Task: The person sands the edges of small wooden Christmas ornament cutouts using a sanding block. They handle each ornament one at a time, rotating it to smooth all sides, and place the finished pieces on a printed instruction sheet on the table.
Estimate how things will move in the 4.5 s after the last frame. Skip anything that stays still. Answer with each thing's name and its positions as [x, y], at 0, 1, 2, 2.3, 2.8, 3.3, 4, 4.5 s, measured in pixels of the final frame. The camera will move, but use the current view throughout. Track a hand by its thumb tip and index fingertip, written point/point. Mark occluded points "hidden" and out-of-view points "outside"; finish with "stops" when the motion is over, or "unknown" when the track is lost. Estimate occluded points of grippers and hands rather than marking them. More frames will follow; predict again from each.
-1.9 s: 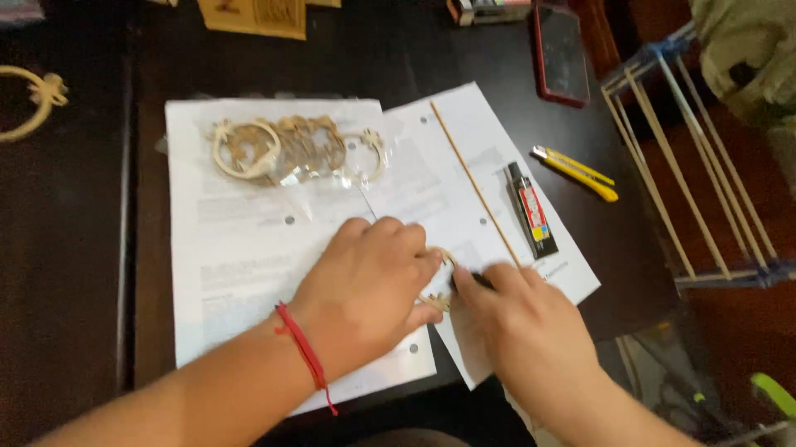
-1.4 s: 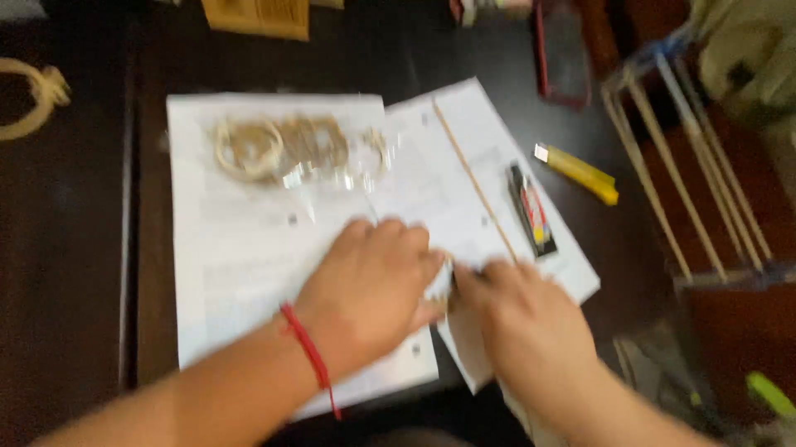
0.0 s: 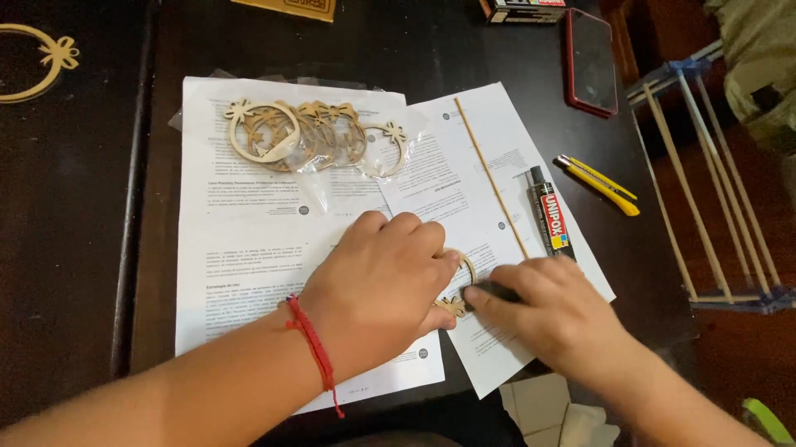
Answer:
round wooden ornament with bow: [458, 283] [457, 285] [438, 232] [361, 144] [398, 126] [403, 127] [414, 160] [416, 167]
folded dark gray sandpaper: [498, 293] [468, 280] [535, 288] [442, 189] [429, 143] [407, 195] [402, 199] [399, 193]
left hand: [452, 321]/[436, 275] [455, 320]/[439, 274] [447, 227]/[429, 224] [363, 124]/[387, 102] [390, 133]/[389, 160] [402, 149]/[390, 78] [426, 193]/[421, 116] [424, 204]/[424, 121]
right hand: [496, 311]/[472, 293] [485, 296]/[468, 308] [556, 280]/[524, 264] [449, 180]/[436, 137] [427, 148]/[411, 130] [410, 185]/[417, 214] [399, 197]/[401, 227] [411, 211]/[409, 217]

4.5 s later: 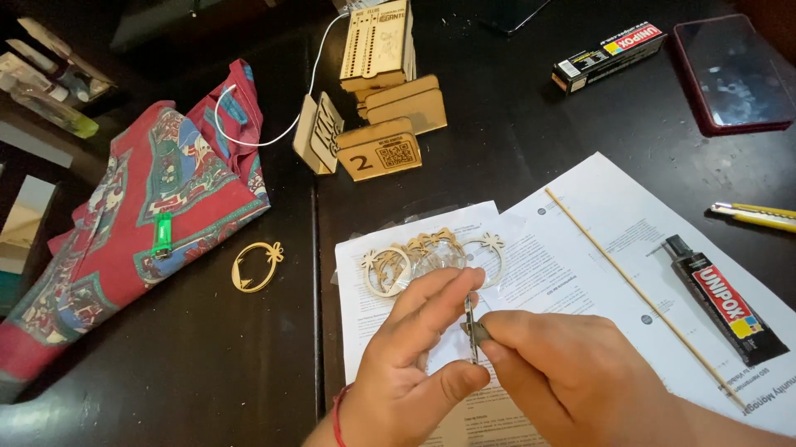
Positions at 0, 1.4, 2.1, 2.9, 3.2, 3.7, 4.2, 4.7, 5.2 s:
round wooden ornament with bow: [471, 329] [473, 338] [473, 333] [451, 312] [445, 316] [445, 312] [438, 301] [453, 296] [452, 298]
folded dark gray sandpaper: [480, 333] [489, 328] [497, 331] [487, 336] [502, 307] [515, 279] [495, 301] [498, 288] [480, 283]
left hand: [480, 369]/[476, 280] [455, 363]/[472, 272] [482, 374]/[467, 290] [424, 322]/[448, 251] [404, 303]/[454, 259] [403, 297]/[445, 252] [406, 319]/[442, 269] [440, 319]/[443, 296] [434, 316]/[445, 299]
right hand: [493, 351]/[496, 353] [508, 335]/[484, 325] [495, 332]/[486, 363] [495, 361]/[460, 334] [499, 307]/[476, 304] [506, 278]/[483, 277] [496, 313]/[511, 351] [497, 295]/[516, 320] [495, 297]/[492, 295]

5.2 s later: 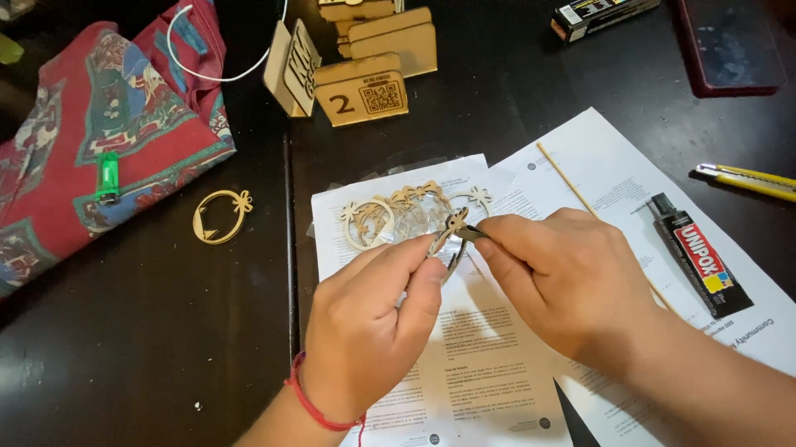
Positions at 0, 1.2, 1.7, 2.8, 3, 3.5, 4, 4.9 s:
round wooden ornament with bow: [448, 246] [445, 245] [435, 254] [477, 334] [479, 320] [484, 289] [488, 264] [497, 241]
folded dark gray sandpaper: [473, 233] [475, 244] [490, 229] [596, 324] [590, 314] [578, 292] [567, 274] [567, 276]
left hand: [428, 264]/[440, 247] [427, 258]/[435, 244] [411, 248]/[412, 284] [428, 395]/[456, 376] [401, 379]/[427, 365] [387, 327]/[398, 324] [456, 302]/[424, 226] [446, 287]/[437, 299]
right hand: [488, 248]/[484, 247] [474, 249]/[484, 284] [491, 237]/[509, 269] [520, 343]/[501, 332] [568, 362]/[529, 340] [494, 310]/[490, 297] [518, 280]/[517, 264] [497, 282]/[504, 307]

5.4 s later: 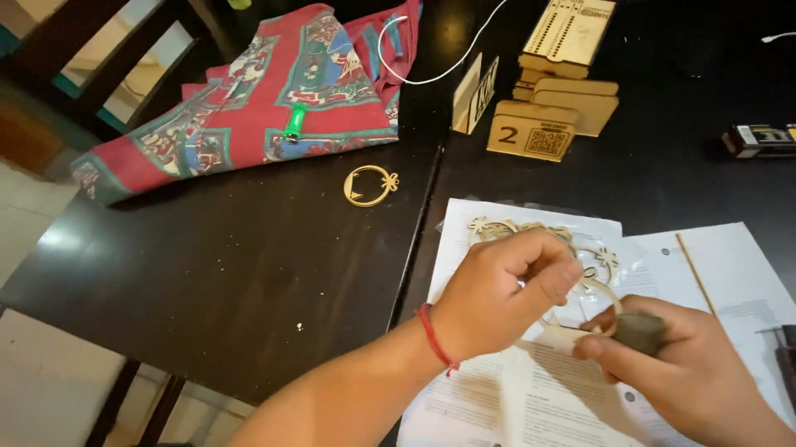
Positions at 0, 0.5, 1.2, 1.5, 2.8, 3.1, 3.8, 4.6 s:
round wooden ornament with bow: [581, 304] [585, 305] [662, 234] [598, 299] [581, 323] [725, 241] [639, 277] [640, 270]
folded dark gray sandpaper: [638, 333] [659, 299] [754, 266] [693, 298] [681, 319] outside [767, 301] [766, 297]
small clear plastic bag: hidden hidden [542, 267] [584, 305] [597, 320] [595, 311] [574, 340] [591, 315]
left hand: [570, 269]/[561, 285] [632, 291]/[633, 271] [538, 280]/[523, 271] [557, 282]/[542, 290] [600, 325]/[585, 305] [573, 296]/[572, 301] [583, 315]/[564, 334] [587, 315]/[569, 316]
right hand: [580, 344]/[607, 365] [614, 300]/[628, 310] [705, 249]/[708, 258] [642, 299]/[650, 307] [617, 320]/[637, 326] [762, 260]/[786, 266] [692, 287]/[709, 289] [698, 279]/[708, 282]

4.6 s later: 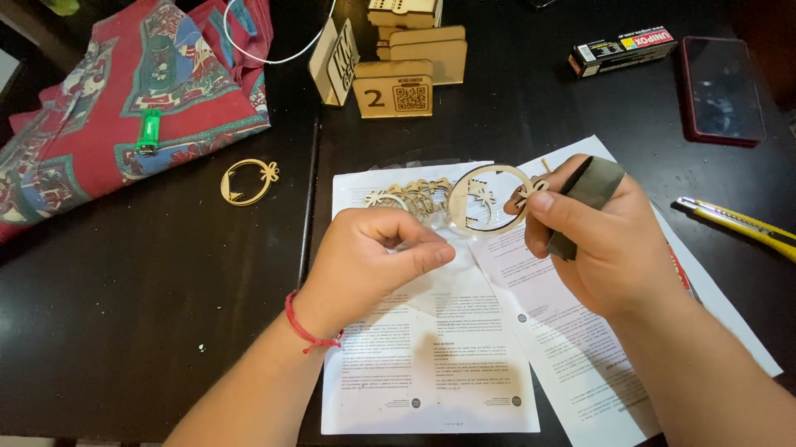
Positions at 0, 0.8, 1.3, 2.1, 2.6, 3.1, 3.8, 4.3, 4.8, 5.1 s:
round wooden ornament with bow: [490, 200] [462, 254] [472, 233] [481, 227] [455, 252] [457, 242] [436, 258] [439, 263] [450, 262] [440, 259]
folded dark gray sandpaper: [587, 196] [536, 227] [566, 213] [573, 207] [534, 240] [560, 243] [517, 241] [524, 240] [545, 236] [508, 257]
left hand: [453, 255]/[437, 261] [462, 256]/[447, 272] [456, 246]/[464, 223] [443, 235]/[465, 196] [440, 230]/[459, 204] [430, 226]/[444, 210] [439, 236]/[428, 206] [434, 232]/[412, 202] [411, 219]/[429, 211] [408, 224]/[424, 213]
right hand: [535, 195]/[544, 195] [488, 236]/[489, 237] [511, 212]/[514, 203] [517, 200]/[524, 197] [487, 245]/[480, 226] [509, 225]/[517, 207] [477, 246]/[487, 178] [476, 250]/[493, 172] [488, 239]/[501, 174] [469, 270]/[500, 166]

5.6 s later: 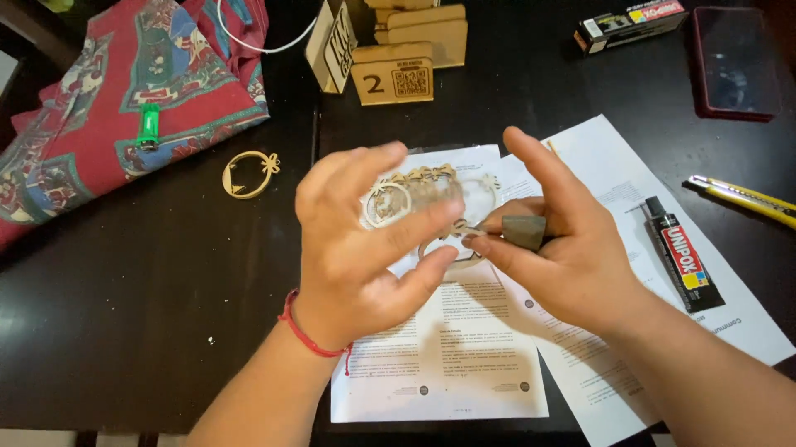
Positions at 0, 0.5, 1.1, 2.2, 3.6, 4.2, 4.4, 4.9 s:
round wooden ornament with bow: [453, 243] [454, 235] [461, 225] [469, 202] [475, 256] [461, 244] [460, 244] [466, 257]
folded dark gray sandpaper: [524, 231] [528, 235] [540, 218] [543, 228] [546, 239] [545, 242] [544, 245] [536, 233]
small clear plastic bag: [453, 238] [452, 229] [464, 223] [469, 204] [477, 252] [463, 245] [461, 246] [466, 260]
left hand: [456, 240]/[455, 211] [450, 244]/[405, 130] [451, 231]/[451, 223] [441, 226]/[424, 245] [459, 238]/[474, 222] [449, 227]/[441, 217] [446, 228]/[444, 216] [461, 240]/[466, 234]
right hand: [475, 244]/[508, 133] [480, 245]/[508, 143] [489, 219]/[492, 230] [498, 223]/[498, 241] [483, 246]/[488, 231] [483, 237]/[487, 239] [487, 235]/[488, 240] [477, 241]/[477, 221]

